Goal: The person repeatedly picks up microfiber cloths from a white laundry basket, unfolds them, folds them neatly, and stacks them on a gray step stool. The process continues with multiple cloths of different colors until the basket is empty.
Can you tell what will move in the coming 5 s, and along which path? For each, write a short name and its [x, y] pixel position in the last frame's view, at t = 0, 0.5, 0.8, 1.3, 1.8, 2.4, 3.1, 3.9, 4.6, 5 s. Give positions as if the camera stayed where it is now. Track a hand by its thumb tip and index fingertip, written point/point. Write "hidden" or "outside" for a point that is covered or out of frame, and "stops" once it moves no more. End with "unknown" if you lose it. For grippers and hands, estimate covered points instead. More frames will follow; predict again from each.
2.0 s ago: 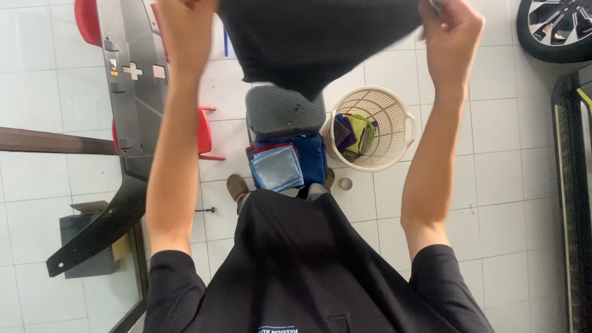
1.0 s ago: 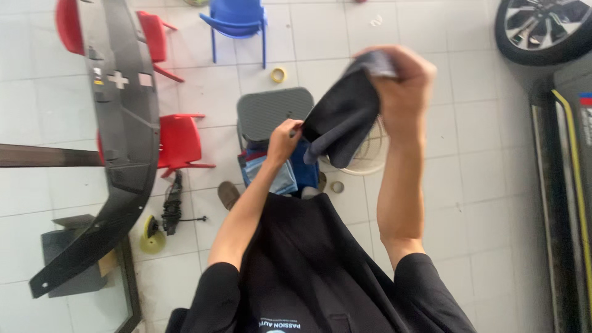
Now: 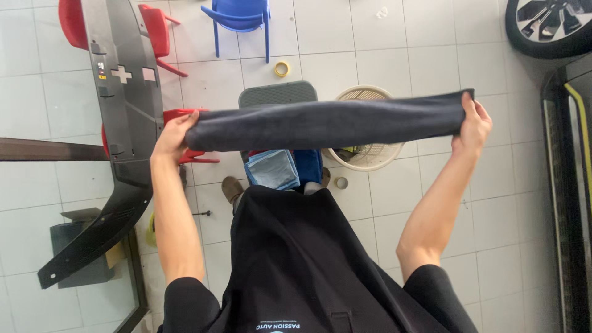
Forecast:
large dark gray microfiber cloth: [328, 124] [307, 111] [290, 117] [297, 139] [274, 151] [271, 124] [286, 56] [278, 61] [275, 93] [273, 38]
left hand: [197, 112]/[204, 116] [285, 116]/[286, 116] [297, 124]/[297, 120] [296, 133]/[300, 127] [280, 122]/[286, 118] [217, 103]/[216, 99] [229, 87]/[237, 82] [229, 87]/[235, 81] [236, 98]/[238, 98] [220, 40]/[222, 39]
right hand: [467, 94]/[464, 98] [337, 117]/[335, 116] [306, 126]/[304, 121] [314, 127]/[311, 128] [295, 168]/[295, 169] [328, 143]/[327, 135] [347, 87]/[347, 88] [350, 80]/[349, 83] [326, 96]/[324, 94] [336, 37]/[330, 33]

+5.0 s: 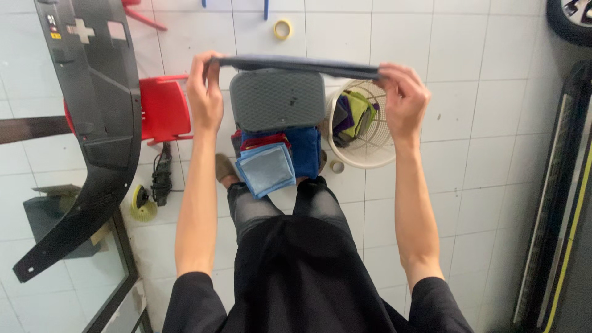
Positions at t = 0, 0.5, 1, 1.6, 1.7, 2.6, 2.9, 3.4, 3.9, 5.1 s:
large dark gray microfiber cloth: [296, 67] [277, 98] [276, 100] [278, 99] [268, 100] [301, 117] [309, 144] [266, 164] [275, 158] [280, 159]
small gray microfiber cloth: [340, 115] [340, 115] [340, 115] [340, 115] [340, 115] [340, 115] [340, 115] hidden hidden [355, 95]
left hand: [216, 62]/[220, 59] [232, 131]/[236, 129] [225, 83]/[219, 83] [241, 96]/[231, 94] [238, 95]/[230, 93] [286, 111]/[275, 104] [298, 135]/[287, 128] [257, 162]/[242, 153] [276, 163]/[273, 138] [386, 106]/[384, 104]
right hand: [386, 76]/[379, 70] [334, 128]/[333, 123] [318, 74]/[326, 65] [307, 79]/[313, 76] [285, 86]/[292, 82] [312, 109]/[316, 103] [323, 135]/[329, 123] [283, 160]/[290, 142] [289, 158]/[285, 138] [365, 97]/[370, 95]

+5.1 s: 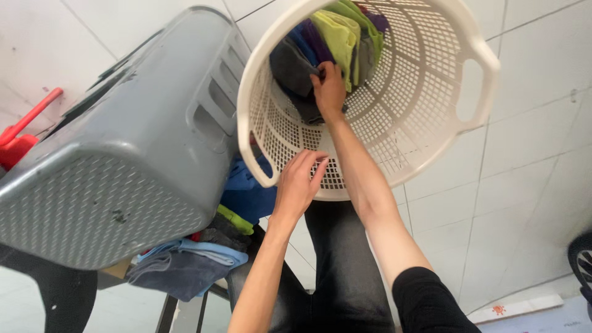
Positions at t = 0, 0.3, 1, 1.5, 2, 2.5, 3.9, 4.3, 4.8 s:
small gray microfiber cloth: [294, 70] [298, 71] outside outside outside [34, 322] [21, 269] [77, 303] [172, 309]
left hand: [326, 163]/[323, 156] [324, 169]/[322, 161] outside outside outside outside outside outside outside
right hand: [311, 76]/[320, 68] [320, 86]/[322, 84] outside outside outside outside outside outside [230, 287]/[231, 275]

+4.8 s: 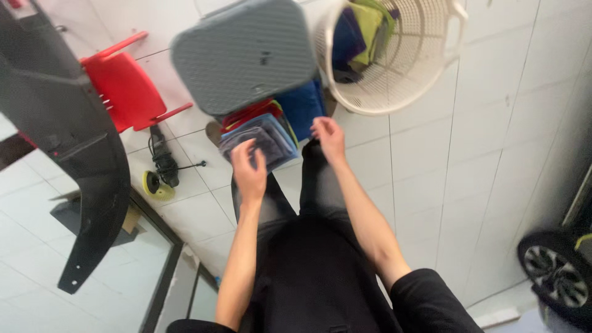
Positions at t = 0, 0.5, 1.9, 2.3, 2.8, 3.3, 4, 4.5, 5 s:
royal blue microfiber cloth: [345, 43] [345, 43] [386, 72] [354, 149] [332, 162] [263, 203] [297, 188] [293, 158] [286, 188]
left hand: [259, 153]/[252, 142] [368, 69]/[364, 66] [347, 69]/[341, 58] [306, 118]/[303, 105] [286, 148]/[269, 121] [331, 282]/[365, 272] [167, 274]/[150, 262] [91, 205]/[70, 197] [192, 269]/[192, 242]
right hand: [316, 124]/[314, 122] [367, 66]/[364, 65] [443, 61]/[432, 67] [446, 133]/[427, 141] [415, 187]/[404, 192] [329, 226]/[320, 217] [442, 191]/[444, 182] [505, 131]/[528, 113] [419, 258]/[422, 221]

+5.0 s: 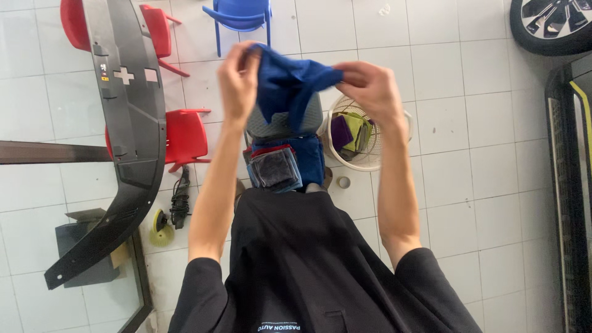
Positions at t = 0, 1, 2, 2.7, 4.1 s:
royal blue microfiber cloth: [290, 85] [299, 105] [333, 108] [292, 97] [280, 138]
left hand: [259, 52]/[260, 50] [283, 110]/[283, 101] [204, 116]/[205, 112] [248, 100]/[246, 107] [283, 128]/[288, 123]
right hand: [339, 85]/[338, 69] [299, 79]/[297, 74] [450, 81]/[445, 82] [337, 93]/[337, 96] [305, 128]/[296, 114]

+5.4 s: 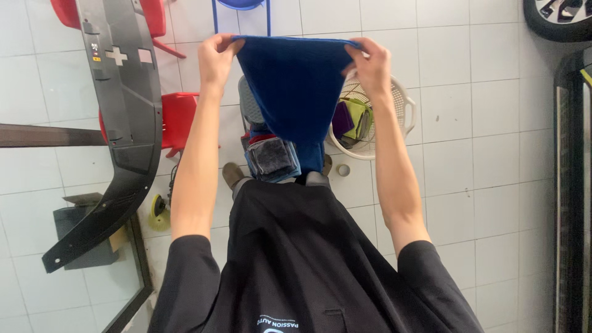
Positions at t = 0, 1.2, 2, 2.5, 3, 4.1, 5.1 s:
royal blue microfiber cloth: [294, 85] [268, 67] [261, 65] [264, 131] [264, 118] [311, 114] [325, 107]
charcoal gray microfiber cloth: hidden hidden hidden [337, 126] [337, 126] [337, 126] [341, 112]
left hand: [241, 39]/[240, 37] [241, 99]/[241, 99] [236, 71]/[232, 71] [242, 136]/[238, 138] [258, 138]/[258, 138] [317, 122]/[313, 120] [358, 101]/[356, 102]
right hand: [348, 48]/[346, 43] [311, 92]/[311, 89] [291, 77]/[295, 73] [291, 135]/[296, 131] [262, 144]/[264, 128] [324, 128]/[325, 128] [354, 112]/[353, 110]

